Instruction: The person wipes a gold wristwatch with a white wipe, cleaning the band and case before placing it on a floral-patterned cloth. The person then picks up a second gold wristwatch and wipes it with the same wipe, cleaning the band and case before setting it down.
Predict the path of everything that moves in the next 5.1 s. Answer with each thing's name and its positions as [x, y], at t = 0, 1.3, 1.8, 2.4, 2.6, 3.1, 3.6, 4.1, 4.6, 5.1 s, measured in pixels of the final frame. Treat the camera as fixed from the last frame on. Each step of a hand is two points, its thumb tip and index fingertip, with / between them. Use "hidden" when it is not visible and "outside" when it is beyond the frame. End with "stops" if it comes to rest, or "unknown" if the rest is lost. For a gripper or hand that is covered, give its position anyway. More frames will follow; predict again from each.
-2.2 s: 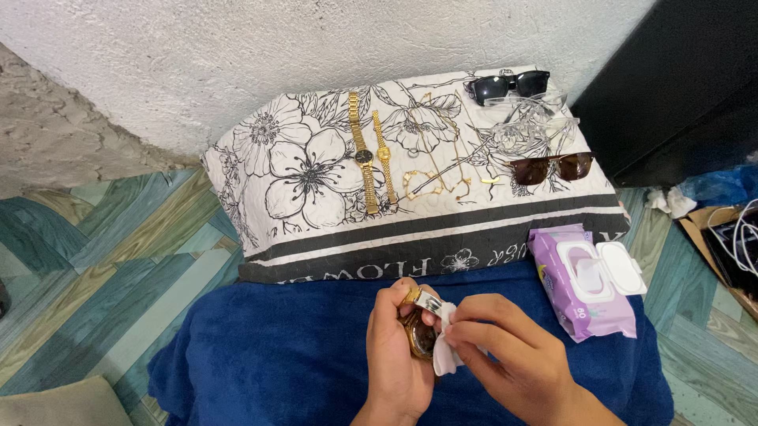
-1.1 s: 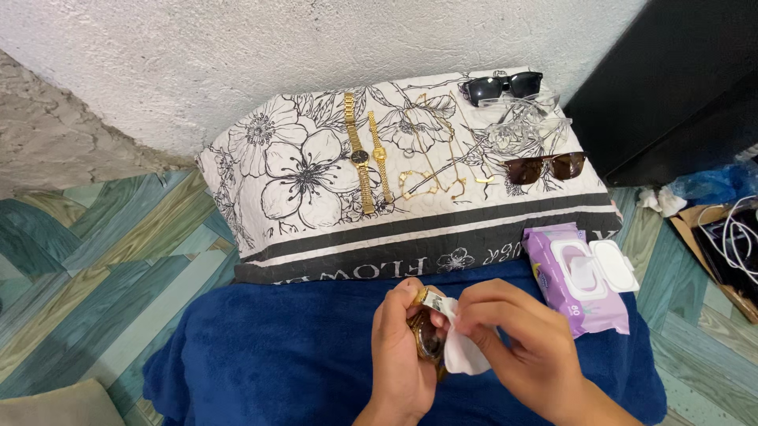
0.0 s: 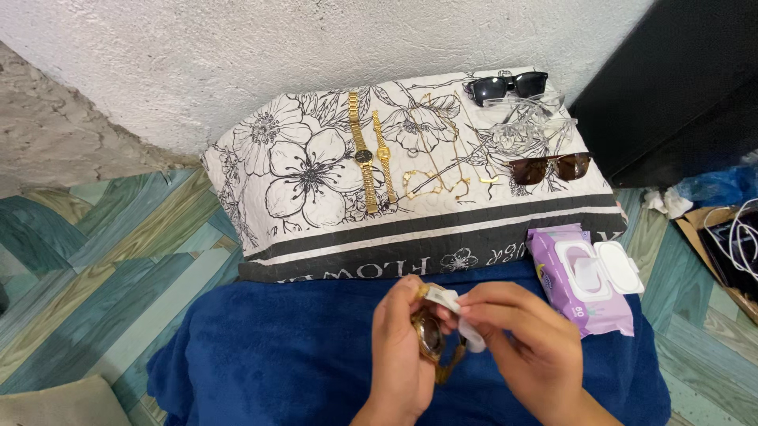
large gold wristwatch with black dial: [429, 331] [417, 325] [407, 316] [420, 327] [423, 333] [406, 309] [393, 306] [396, 302] [407, 318] [389, 276]
white wipe: [462, 322] [436, 316] [431, 323] [435, 323] [435, 325] [419, 329] [414, 347] [417, 331] [428, 310] [417, 314]
left hand: [408, 279]/[432, 298] [387, 272]/[399, 298] [382, 264]/[386, 293] [396, 279]/[411, 301] [395, 277]/[410, 296] [381, 267]/[393, 293] [364, 256]/[366, 286] [369, 261]/[377, 288] [379, 268]/[384, 293] [362, 232]/[366, 261]
right hand: [472, 316]/[470, 307] [441, 334]/[439, 312] [433, 350]/[427, 327] [445, 335]/[442, 315] [442, 325]/[440, 307] [432, 339]/[424, 323] [421, 368]/[418, 350] [431, 333]/[422, 321] [428, 313]/[435, 297] [421, 317]/[420, 298]

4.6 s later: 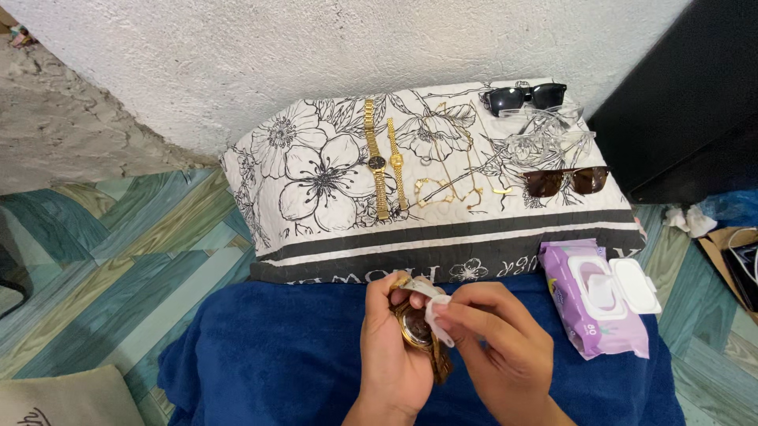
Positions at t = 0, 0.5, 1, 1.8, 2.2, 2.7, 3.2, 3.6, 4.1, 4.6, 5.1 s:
large gold wristwatch with black dial: [417, 324] [400, 282] [412, 281] [409, 271] [423, 279] [446, 290] [446, 289] [455, 290] [454, 295] stops
white wipe: [438, 317] [427, 320] [437, 295] [444, 302] [464, 297] [483, 278] [475, 277] [465, 264] [457, 281] [469, 293] [487, 285]
left hand: [390, 273]/[395, 298] [375, 237]/[378, 266] [381, 236]/[389, 261] [376, 223]/[402, 232] [387, 228]/[413, 246] [418, 248]/[449, 241] [420, 253]/[445, 240] [437, 259]/[464, 244] [435, 260]/[456, 236] [412, 245]/[441, 242] [425, 257]/[442, 248]
right hand: [437, 320]/[445, 305] [430, 324]/[430, 305] [438, 303]/[443, 277] [430, 305]/[425, 276] [455, 282]/[450, 252] [480, 252]/[479, 230] [478, 264]/[478, 232] [475, 263]/[481, 241] [460, 272]/[465, 254] [479, 271]/[449, 265] [474, 284]/[458, 266]

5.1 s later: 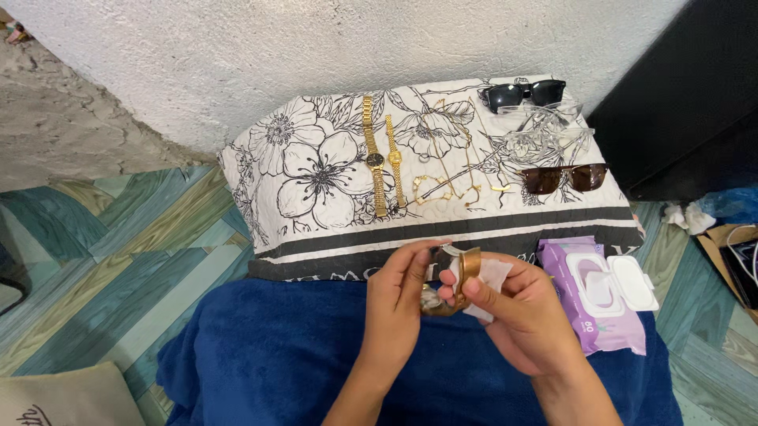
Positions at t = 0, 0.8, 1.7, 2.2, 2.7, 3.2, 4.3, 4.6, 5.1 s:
large gold wristwatch with black dial: [449, 290] [441, 302] [425, 287] [428, 295] [443, 299] [438, 305] [445, 295] [452, 287] [450, 282]
white wipe: [487, 284] [472, 300] [460, 312] [458, 313] [463, 304] [460, 315] [473, 300] [477, 285] [476, 273]
left hand: [425, 255]/[442, 247] [447, 257]/[434, 271] [406, 231]/[412, 258] [417, 240]/[418, 271] [447, 269]/[433, 289] [432, 267]/[428, 298] [409, 239]/[430, 258] [420, 284]/[408, 271] [459, 310]/[436, 272]
right hand: [474, 283]/[458, 264] [460, 295]/[439, 291] [444, 316]/[425, 314] [454, 307]/[428, 323] [450, 299]/[436, 311] [466, 281]/[431, 312] [444, 321]/[432, 295] [449, 305]/[439, 276] [492, 268]/[453, 259]

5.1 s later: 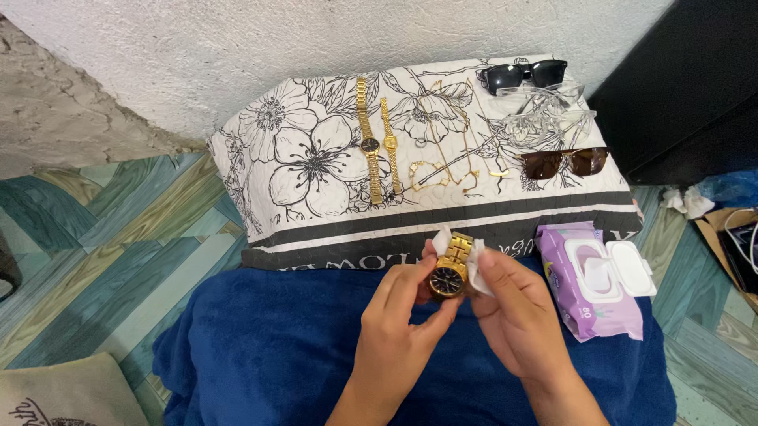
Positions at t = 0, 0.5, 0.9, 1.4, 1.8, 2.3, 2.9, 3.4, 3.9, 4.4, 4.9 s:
large gold wristwatch with black dial: [449, 273] [446, 276] [449, 275] [455, 273] [455, 272] [450, 277] [437, 296] [423, 280] [417, 289] [402, 294] [399, 298]
white wipe: [475, 264] [470, 276] [427, 259] [443, 250] [446, 245] [430, 254] [411, 312] [446, 307] [433, 318] [411, 349] [418, 348]
left hand: [458, 301]/[434, 263] [459, 303]/[434, 258] [454, 306]/[438, 253] [457, 302]/[446, 252] [457, 304]/[445, 252] [452, 306]/[439, 255] [458, 330]/[450, 266] [444, 295]/[436, 283] [430, 278]/[423, 288] [400, 255]/[404, 272] [382, 246]/[406, 272]
right hand: [491, 258]/[451, 249] [478, 274]/[446, 266] [463, 289]/[435, 278] [467, 279]/[440, 257] [472, 265]/[440, 246] [470, 274]/[436, 265] [447, 334]/[423, 322] [433, 322]/[419, 315] [432, 315]/[414, 327] [422, 351]/[402, 351] [416, 360]/[416, 357]

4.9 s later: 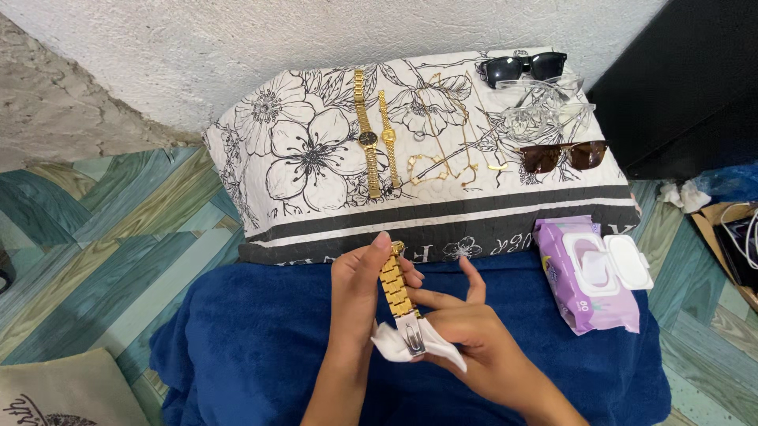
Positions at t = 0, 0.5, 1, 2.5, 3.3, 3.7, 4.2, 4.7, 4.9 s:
large gold wristwatch with black dial: [398, 292] [400, 275] [402, 267] [402, 254] [409, 265] [414, 262] [424, 262] [445, 316] [449, 320]
white wipe: [417, 342] [429, 328] [425, 319] [405, 294] [416, 319] [414, 305] [419, 296] [456, 271] [448, 276]
left hand: [381, 240]/[404, 266] [386, 242]/[418, 243] [384, 240]/[418, 229] [376, 246]/[406, 246] [377, 243]/[410, 240] [386, 245]/[416, 243] [396, 254]/[429, 251] [420, 266]/[450, 265] [421, 268]/[452, 270]
right hand: [414, 354]/[415, 351] [415, 340]/[412, 326] [419, 326]/[413, 306] [419, 330]/[398, 294] [442, 353]/[422, 328] [434, 332]/[412, 302] [443, 301]/[432, 281] [479, 243]/[483, 226] [449, 259]/[453, 246]

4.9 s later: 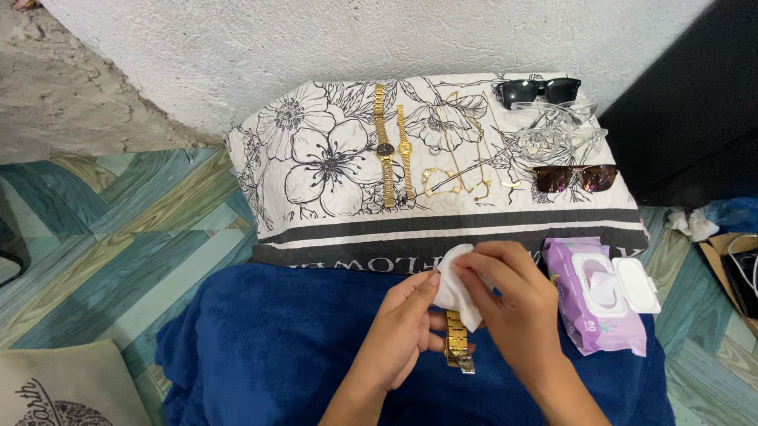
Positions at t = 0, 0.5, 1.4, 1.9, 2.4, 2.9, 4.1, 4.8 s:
large gold wristwatch with black dial: [456, 329] [443, 315] [465, 349] [447, 318] [448, 339] [443, 322] [446, 318] [442, 307]
white wipe: [457, 285] [446, 280] [437, 281] [449, 275] [438, 274] [443, 283] [459, 280] [460, 288]
left hand: [431, 277]/[461, 281] [410, 266]/[444, 268] [405, 263]/[462, 276] [412, 267]/[456, 278] [458, 318]/[463, 281] [453, 314]/[451, 266] [455, 297]/[417, 266] [455, 301]/[426, 275]
right hand: [458, 270]/[464, 257] [450, 302]/[441, 274] [441, 302]/[433, 278] [463, 297]/[453, 274] [453, 308]/[443, 283] [462, 302]/[451, 273] [464, 287]/[455, 263] [462, 293]/[451, 272]

